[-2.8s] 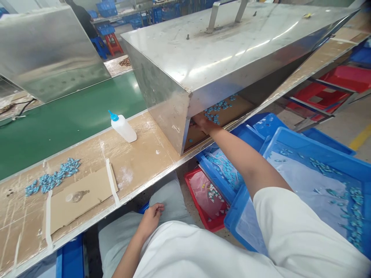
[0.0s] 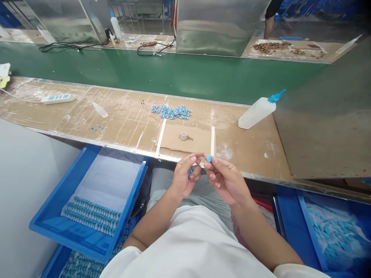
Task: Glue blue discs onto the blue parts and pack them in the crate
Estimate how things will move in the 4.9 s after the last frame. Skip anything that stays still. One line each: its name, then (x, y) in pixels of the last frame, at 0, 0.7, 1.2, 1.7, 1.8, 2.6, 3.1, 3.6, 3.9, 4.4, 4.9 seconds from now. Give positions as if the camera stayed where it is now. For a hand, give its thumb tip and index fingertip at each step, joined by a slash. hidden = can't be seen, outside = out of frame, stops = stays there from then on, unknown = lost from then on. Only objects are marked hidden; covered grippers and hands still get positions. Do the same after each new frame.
blue disc: (209, 158) (195, 140) (201, 156) (204, 167) (200, 167) (203, 191) (195, 185) (184, 172) (184, 169) (182, 159) (181, 155)
small blue figure part: hidden hidden hidden hidden hidden hidden hidden (190, 118) (192, 118) (188, 130) (186, 133)
left hand: (194, 158)/(201, 154) (198, 142)/(198, 135) (204, 157)/(203, 150) (206, 170)/(204, 161) (201, 169)/(200, 161) (202, 191)/(204, 189) (193, 185)/(194, 181) (182, 172)/(182, 169) (184, 171)/(182, 166) (182, 161)/(180, 156) (181, 157)/(180, 152)
right hand: (213, 158)/(207, 160) (197, 138)/(202, 150) (204, 153)/(203, 162) (208, 167)/(209, 174) (206, 165)/(207, 171) (190, 119)/(190, 118) (191, 119)/(189, 117) (193, 120)/(190, 120) (193, 121)/(191, 118) (189, 131)/(189, 127) (187, 133)/(184, 131)

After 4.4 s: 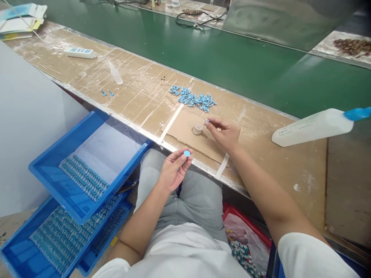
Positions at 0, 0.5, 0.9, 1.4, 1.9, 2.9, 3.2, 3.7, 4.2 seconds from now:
blue disc: (187, 154) (188, 149) (187, 144) (190, 144) (192, 147) (189, 150) (189, 151) (188, 153) (178, 147)
small blue figure part: (206, 122) (202, 125) (204, 122) (205, 137) (199, 143) (196, 149) (196, 149) (195, 149) (181, 141)
left hand: (186, 156)/(185, 149) (187, 151)/(186, 145) (185, 146)/(185, 141) (187, 144)/(190, 141) (188, 147)/(191, 143) (186, 153)/(188, 146) (186, 153)/(187, 147) (184, 155)/(186, 149) (169, 149)/(169, 147)
right hand: (207, 123)/(207, 119) (203, 126)/(201, 122) (205, 124)/(205, 120) (204, 140)/(207, 134) (198, 149)/(201, 141) (192, 155)/(195, 147) (193, 155)/(197, 146) (192, 154)/(197, 144) (174, 143)/(179, 135)

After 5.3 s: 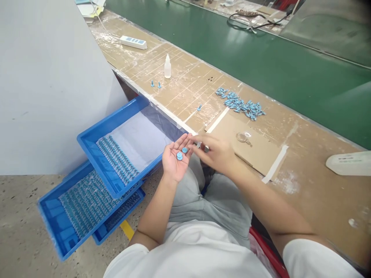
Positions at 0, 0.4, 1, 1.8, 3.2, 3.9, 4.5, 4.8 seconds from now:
blue disc: (185, 150) (198, 158) (218, 157) (220, 156) (227, 160) (236, 163) (233, 159) (240, 152)
blue disc: (179, 155) (191, 160) hidden hidden hidden hidden hidden hidden
blue disc: (180, 158) (191, 163) hidden hidden hidden hidden hidden hidden
small blue figure part: hidden hidden hidden hidden (256, 119) (263, 127) (260, 127) (270, 130)
left hand: (176, 142)/(187, 135) (192, 148)/(201, 141) (221, 159)/(219, 154) (220, 158)/(218, 153) (227, 161)/(225, 156) (235, 165)/(234, 159) (232, 160)/(231, 155) (239, 154)/(239, 149)
right hand: (194, 144)/(191, 138) (200, 159)/(198, 151) (222, 159)/(219, 151) (253, 115)/(252, 114) (258, 122)/(255, 121) (264, 131)/(264, 126) (259, 131)/(259, 127) (271, 133)/(273, 126)

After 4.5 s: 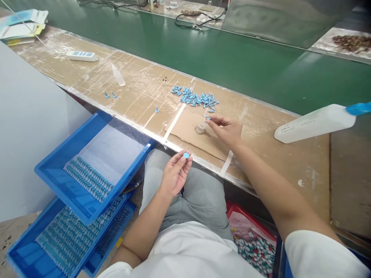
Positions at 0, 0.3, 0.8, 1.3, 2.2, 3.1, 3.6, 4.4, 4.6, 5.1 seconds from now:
blue disc: (186, 155) (189, 147) (191, 150) (190, 151) (188, 152) (187, 152) (191, 155) (192, 168) (192, 172) (195, 174)
small blue figure part: (208, 119) (210, 121) (199, 149) (196, 150) (194, 152) (193, 150) (197, 152) (198, 164) (199, 167) (200, 168)
left hand: (185, 157)/(184, 151) (187, 149)/(188, 145) (189, 152)/(190, 146) (187, 153)/(187, 147) (188, 155)/(187, 148) (186, 154)/(186, 148) (190, 157)/(189, 151) (194, 167)/(189, 164) (193, 171)/(188, 168) (196, 175)/(189, 168)
right hand: (207, 122)/(208, 118) (210, 124)/(213, 116) (200, 154)/(203, 146) (197, 156)/(199, 148) (194, 157)/(194, 150) (193, 155)/(196, 145) (195, 155)/(197, 147) (194, 168)/(198, 161) (193, 173)/(199, 166) (199, 173)/(200, 164)

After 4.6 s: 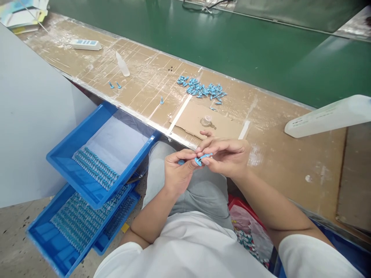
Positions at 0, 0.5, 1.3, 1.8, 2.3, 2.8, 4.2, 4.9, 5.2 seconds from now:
blue disc: (198, 161) (201, 164) (193, 166) (176, 136) (169, 115) (166, 104) stops
blue disc: hidden hidden hidden hidden (136, 157) (141, 153) (179, 148) (189, 149) (193, 151)
small blue figure part: (205, 157) (207, 157) (199, 158) (177, 130) (168, 102) stops
left hand: (199, 161)/(194, 158) (202, 164)/(195, 157) (194, 166)/(186, 161) (164, 146)/(166, 142) (130, 146)/(137, 139) (134, 142)/(145, 133) (180, 151)/(178, 143) (189, 151)/(188, 145) (192, 153)/(191, 146)
right hand: (198, 163)/(205, 156) (205, 162)/(207, 152) (191, 167)/(194, 154) (174, 132)/(174, 125) (166, 103)/(167, 99) (148, 141)/(148, 138) (216, 105)/(215, 101) (224, 106)/(221, 104) (225, 108)/(227, 102)

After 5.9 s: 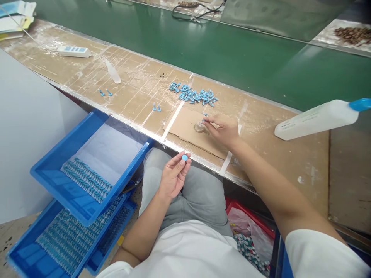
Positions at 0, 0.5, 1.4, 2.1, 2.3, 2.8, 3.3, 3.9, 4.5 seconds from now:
blue disc: (185, 158) (187, 148) (187, 153) (186, 157) (185, 157) (184, 159) (185, 160) (165, 108) (164, 111)
blue disc: hidden hidden hidden hidden hidden (167, 169) (167, 170) (154, 166) (148, 165)
small blue figure part: (203, 121) (214, 119) (196, 153) (194, 156) (192, 157) (191, 156) (191, 154) (166, 104) (164, 107)
left hand: (184, 161)/(182, 153) (185, 149)/(186, 146) (187, 155)/(186, 149) (188, 161)/(186, 153) (187, 161)/(185, 153) (187, 164)/(182, 154) (185, 164)/(182, 153) (150, 148)/(158, 145) (143, 151)/(152, 144)
right hand: (205, 124)/(202, 122) (211, 121)/(215, 117) (195, 156)/(199, 149) (192, 161)/(196, 154) (190, 161)/(194, 155) (189, 162)/(196, 153) (191, 158)/(196, 149) (166, 106)/(167, 102) (166, 109)/(166, 102)

